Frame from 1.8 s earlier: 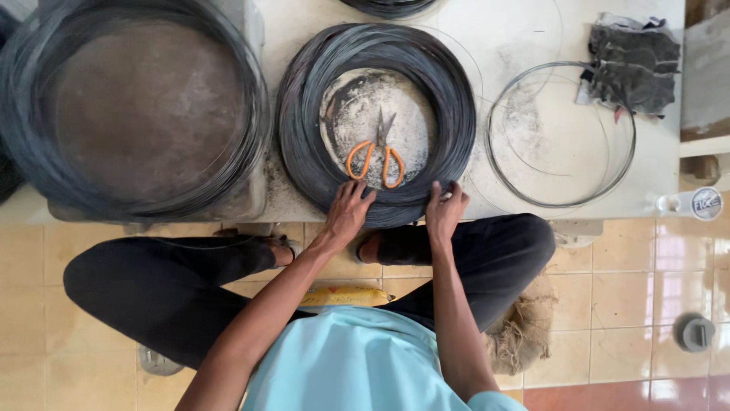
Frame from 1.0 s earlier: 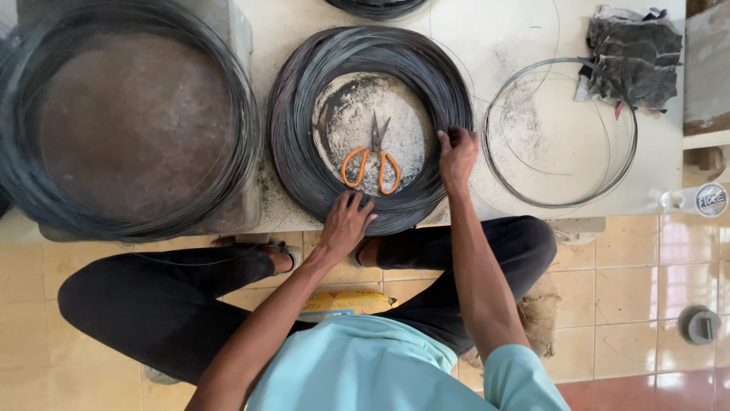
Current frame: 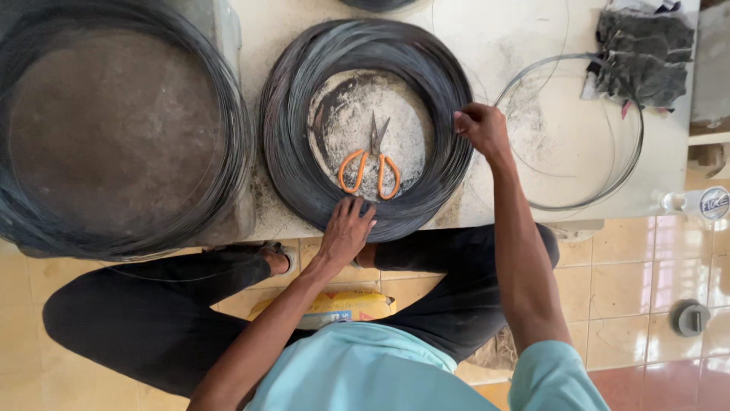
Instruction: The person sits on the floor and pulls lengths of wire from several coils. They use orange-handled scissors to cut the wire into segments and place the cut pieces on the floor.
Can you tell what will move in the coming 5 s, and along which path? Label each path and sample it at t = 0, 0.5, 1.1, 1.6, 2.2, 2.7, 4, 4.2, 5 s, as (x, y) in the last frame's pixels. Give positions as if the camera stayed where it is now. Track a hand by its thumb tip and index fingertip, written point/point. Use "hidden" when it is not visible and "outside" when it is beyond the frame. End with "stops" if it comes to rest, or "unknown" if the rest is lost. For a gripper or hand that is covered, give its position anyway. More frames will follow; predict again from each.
left hand: (374, 221)/(372, 208) (371, 226)/(377, 207) (327, 105)/(319, 70) (339, 52)/(331, 32) (325, 47)/(333, 40) (342, 61)/(334, 21) (419, 223)/(445, 194) (417, 223)/(445, 194) (326, 179)/(330, 177)
right hand: (451, 113)/(455, 112) (456, 116)/(462, 115) (463, 161)/(478, 137) (463, 161)/(474, 148) (475, 132)/(489, 127) (489, 134)/(498, 130) (501, 86)/(498, 84) (524, 44)/(527, 35) (352, 202)/(348, 191)

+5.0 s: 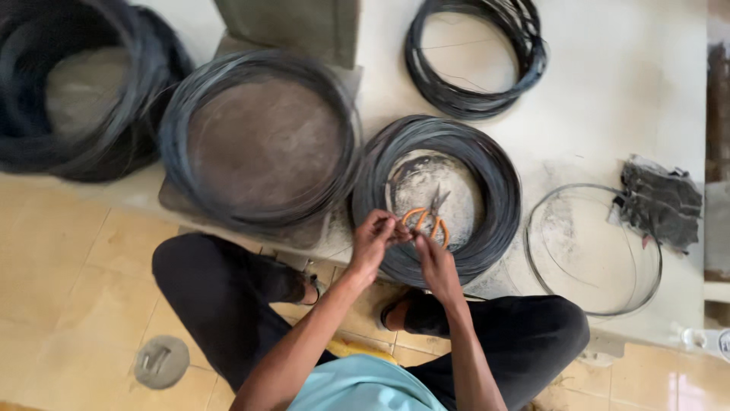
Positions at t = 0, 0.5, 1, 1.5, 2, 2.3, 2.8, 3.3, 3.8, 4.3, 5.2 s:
large loose gray wire coil: (260, 142) (260, 142) (260, 142) (256, 139) (263, 135) (264, 132) (258, 126) (259, 123) (263, 140) (254, 143) (258, 145)
left hand: (393, 219)/(396, 218) (347, 231)/(344, 226) (346, 242)/(353, 230) (325, 229)/(299, 200) (313, 221)/(306, 210) (319, 214)/(313, 207) (316, 202)/(314, 198) (316, 193)/(312, 189) (312, 217)/(313, 213) (337, 207)/(307, 209) (311, 226)/(321, 222)
right hand: (416, 239)/(411, 232) (383, 202)/(379, 201) (353, 226)/(355, 225) (350, 189)/(350, 190) (359, 180)/(361, 181) (374, 223)/(371, 230) (358, 251)/(353, 249) (361, 261)/(356, 256) (333, 225)/(325, 225) (334, 234)/(328, 239) (325, 248)/(327, 246)

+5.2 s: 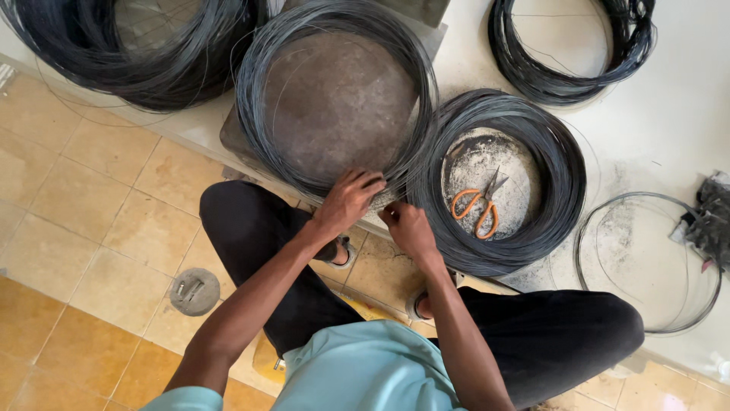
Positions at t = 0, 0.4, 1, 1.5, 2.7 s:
left hand: (373, 190)/(384, 187) (376, 206)/(386, 204) (387, 215)/(400, 202) (399, 197)/(405, 192) (388, 180)/(387, 179)
right hand: (380, 215)/(381, 213) (398, 209)/(395, 208) (412, 200)/(408, 200) (401, 204)/(396, 200) (395, 200)/(397, 194)

